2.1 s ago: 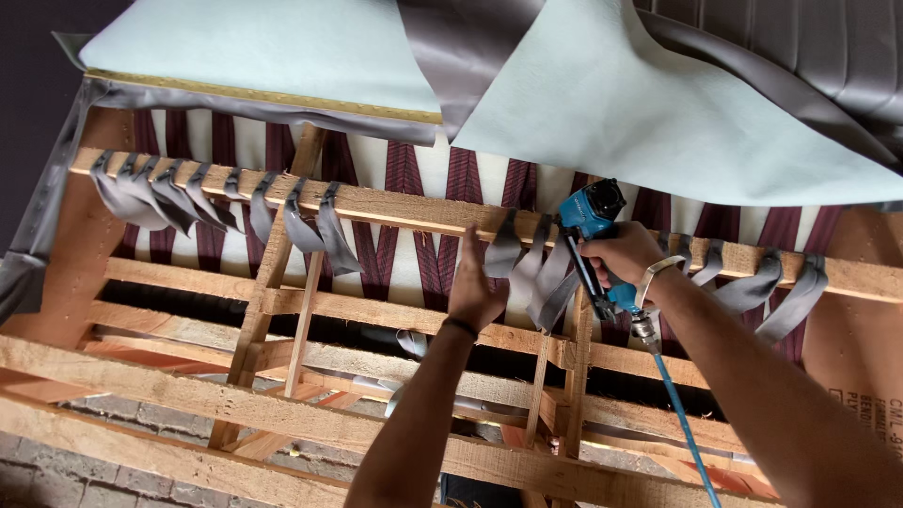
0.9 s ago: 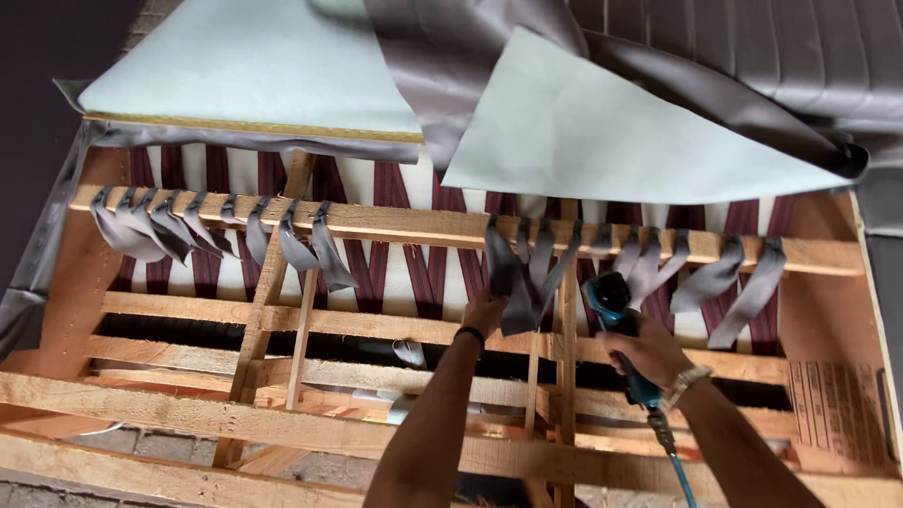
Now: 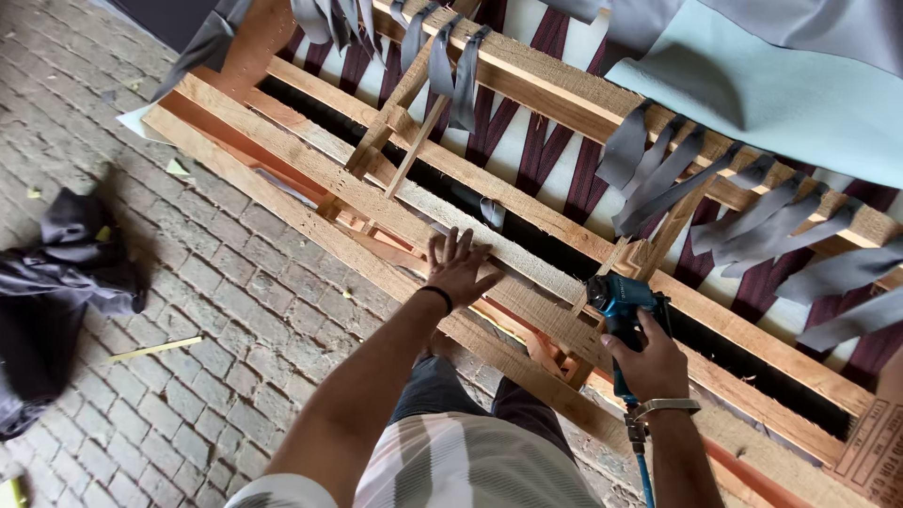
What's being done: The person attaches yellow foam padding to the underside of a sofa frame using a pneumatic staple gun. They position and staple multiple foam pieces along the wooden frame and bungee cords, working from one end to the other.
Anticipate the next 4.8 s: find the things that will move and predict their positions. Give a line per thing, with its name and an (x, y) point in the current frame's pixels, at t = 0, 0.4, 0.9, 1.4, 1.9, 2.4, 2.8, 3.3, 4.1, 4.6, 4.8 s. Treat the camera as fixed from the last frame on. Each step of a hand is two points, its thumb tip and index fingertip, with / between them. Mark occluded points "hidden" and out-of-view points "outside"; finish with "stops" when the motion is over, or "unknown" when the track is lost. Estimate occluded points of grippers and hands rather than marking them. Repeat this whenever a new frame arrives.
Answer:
blue pneumatic staple gun: (625, 322) (573, 356) (519, 358) hidden hidden hidden hidden hidden hidden hidden hidden
left hand: (503, 278)/(488, 246) (458, 309)/(463, 262) (257, 310)/(253, 279) (155, 214)/(160, 204) (68, 147)/(77, 141) outside/(1, 34) outside outside outside outside outside
right hand: (603, 340)/(643, 312) (564, 371)/(604, 339) (395, 283)/(418, 262) (264, 166)/(275, 153) (113, 101)/(117, 91) (69, 36)/(78, 31) outside outside outside outside outside

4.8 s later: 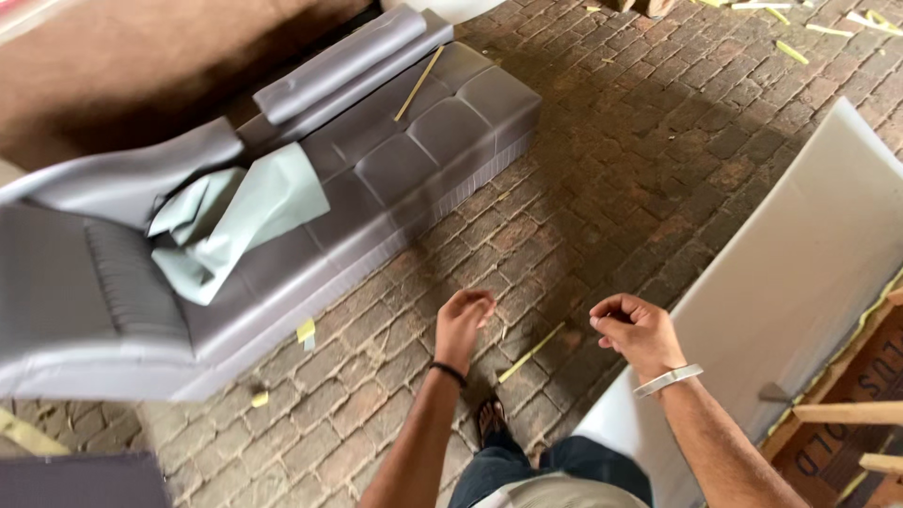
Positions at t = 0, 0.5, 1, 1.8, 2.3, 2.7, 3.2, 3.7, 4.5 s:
left hand: (484, 299)/(489, 293) (557, 66)/(562, 64) outside outside outside outside outside outside outside
right hand: (597, 320)/(597, 316) (642, 74)/(649, 71) outside outside outside outside outside outside outside

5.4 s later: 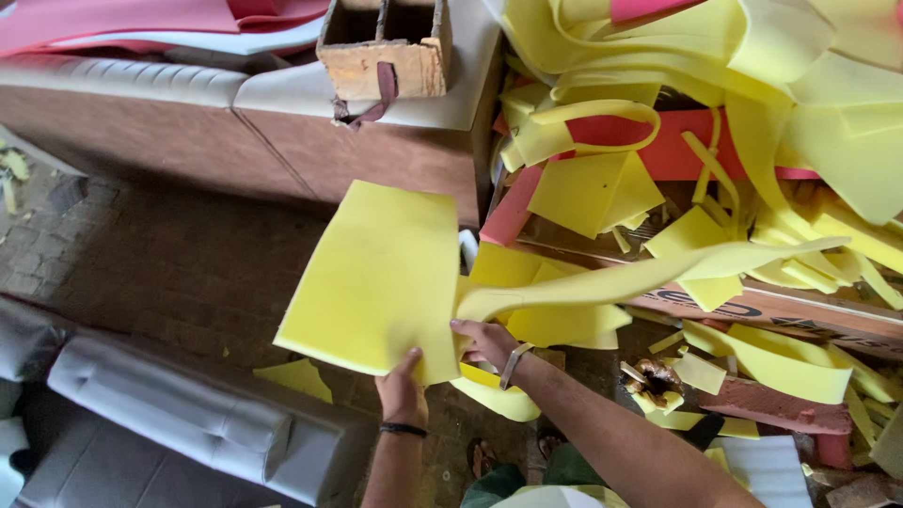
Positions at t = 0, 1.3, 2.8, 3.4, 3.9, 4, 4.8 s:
large irregular yellow foam sheet: (593, 286) (312, 400) (422, 201) (518, 194) (579, 154) (586, 150) (558, 171)
rectangular yellow foam piece: (374, 279) (538, 364) stops
narrow yellow foam strip: (593, 110) (593, 110) (593, 110) (593, 110) (593, 110) (593, 110) (612, 92)
left hand: (413, 349)/(398, 335) outside (454, 280)/(432, 265) (528, 265)/(517, 253) (550, 238)/(534, 231) (548, 236)/(534, 224) (520, 261)/(507, 259)
right hand: (451, 319)/(445, 328) (472, 402)/(470, 401) (649, 385)/(647, 386) (680, 354)/(673, 353) (699, 194)/(693, 197) (692, 178)/(686, 183) (634, 121)/(633, 136)

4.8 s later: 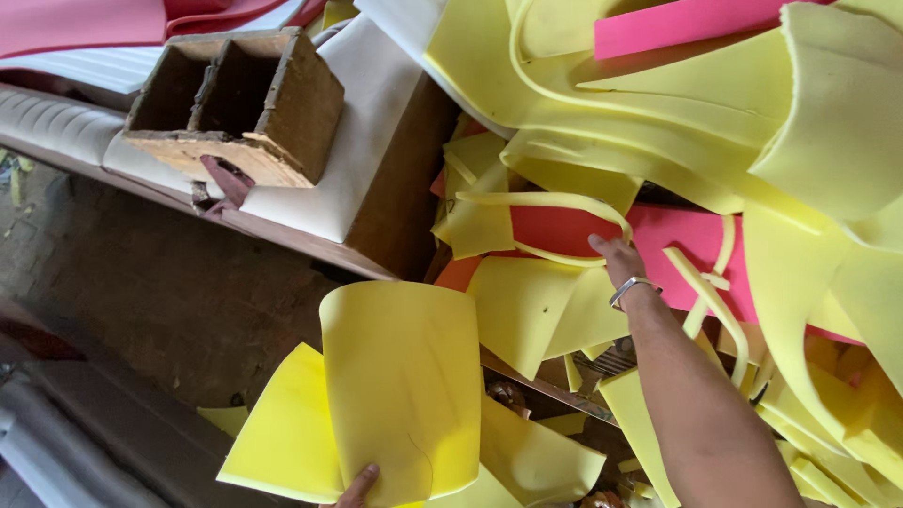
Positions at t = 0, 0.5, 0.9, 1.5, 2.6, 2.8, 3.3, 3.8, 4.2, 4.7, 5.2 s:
large irregular yellow foam sheet: (398, 388) (323, 428) outside outside outside outside outside outside outside outside outside
rectangular yellow foam piece: (480, 492) (480, 492) (480, 492) (480, 492) (443, 424) (403, 414) outside outside outside outside outside
narrow yellow foam strip: (557, 202) (645, 268) outside outside outside outside outside outside outside outside outside
left hand: (374, 459)/(372, 438) outside/(260, 503) outside outside outside outside outside outside outside outside outside
right hand: (595, 237)/(598, 248) (582, 287)/(581, 281) outside/(403, 488) outside (464, 498)/(469, 485) outside/(425, 500) outside outside outside outside outside

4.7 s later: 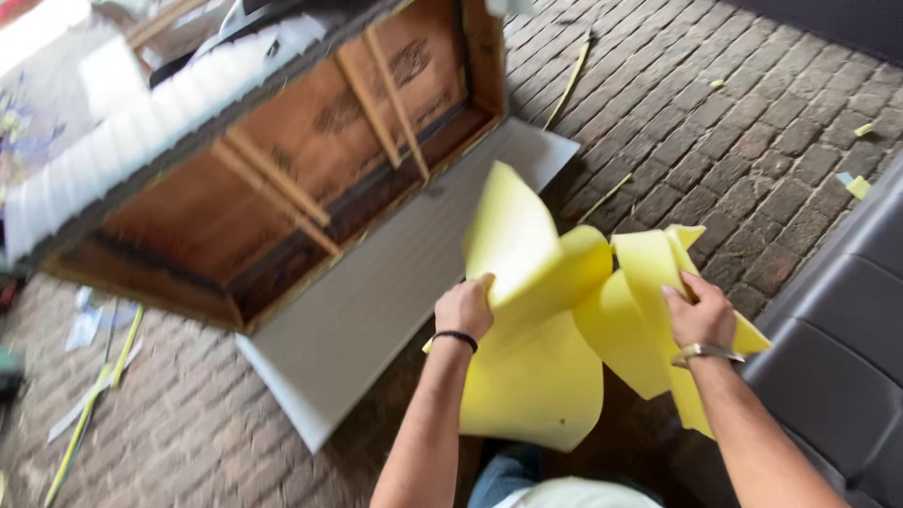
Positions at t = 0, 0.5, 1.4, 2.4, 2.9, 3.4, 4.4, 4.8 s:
large irregular yellow foam sheet: (522, 325) (587, 105) outside outside outside outside outside outside
rectangular yellow foam piece: (621, 325) (657, 124) outside outside outside outside outside outside
narrow yellow foam strip: (656, 289) (684, 116) outside outside outside outside outside outside
left hand: (477, 297)/(493, 275) (558, 83)/(575, 60) outside outside outside outside outside outside
right hand: (665, 286)/(685, 269) (696, 107)/(712, 97) outside outside outside outside outside outside

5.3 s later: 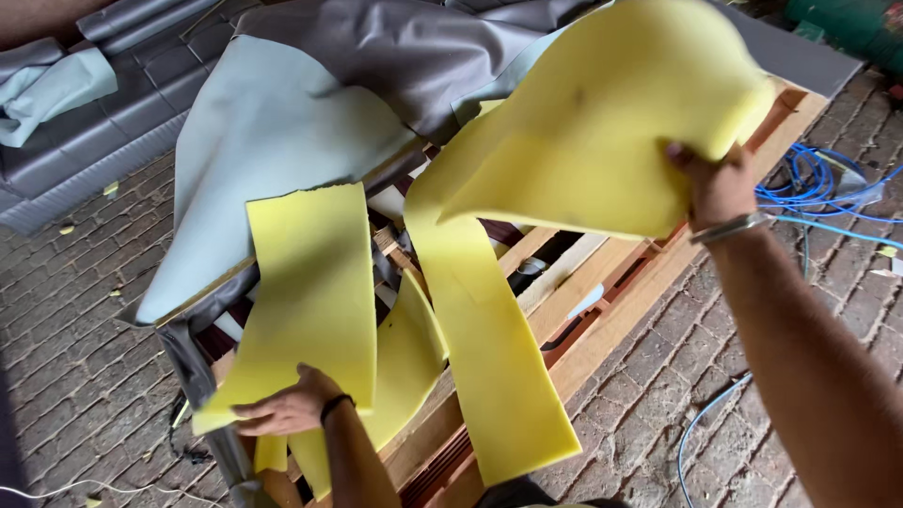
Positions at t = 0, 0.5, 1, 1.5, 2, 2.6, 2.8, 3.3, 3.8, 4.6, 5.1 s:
blue pneumatic staple gun: (699, 193) (699, 193) (699, 193) (699, 193) (693, 189) (684, 185) (695, 170) (776, 101) (797, 50) (829, 25) outside
large irregular yellow foam sheet: (607, 141) (621, 81) (658, 98) (602, 44) (480, 107) (590, 124) (595, 128) (614, 85) (619, 147) (639, 87) (680, 50)
rectangular yellow foam piece: (303, 303) (356, 306) stops
long yellow foam offcut: hidden hidden (329, 367) (199, 268) stops
left hand: (286, 359)/(225, 413) (472, 249)/(420, 238) (359, 259)/(322, 258) (523, 201)/(497, 200) (563, 142)/(560, 128) (637, 179)/(607, 168) (667, 169)/(630, 168) (657, 124)/(661, 120) (688, 179)/(689, 182) (676, 110)/(646, 123) (658, 105)/(650, 116)
right hand: (673, 148)/(678, 128) (727, 52)/(720, 35) (733, 48)/(719, 37) outside (574, 125)/(541, 106) (700, 208)/(676, 169) (711, 190)/(689, 153) (763, 109)/(764, 104) (803, 40)/(785, 46) (824, 31)/(819, 13) outside

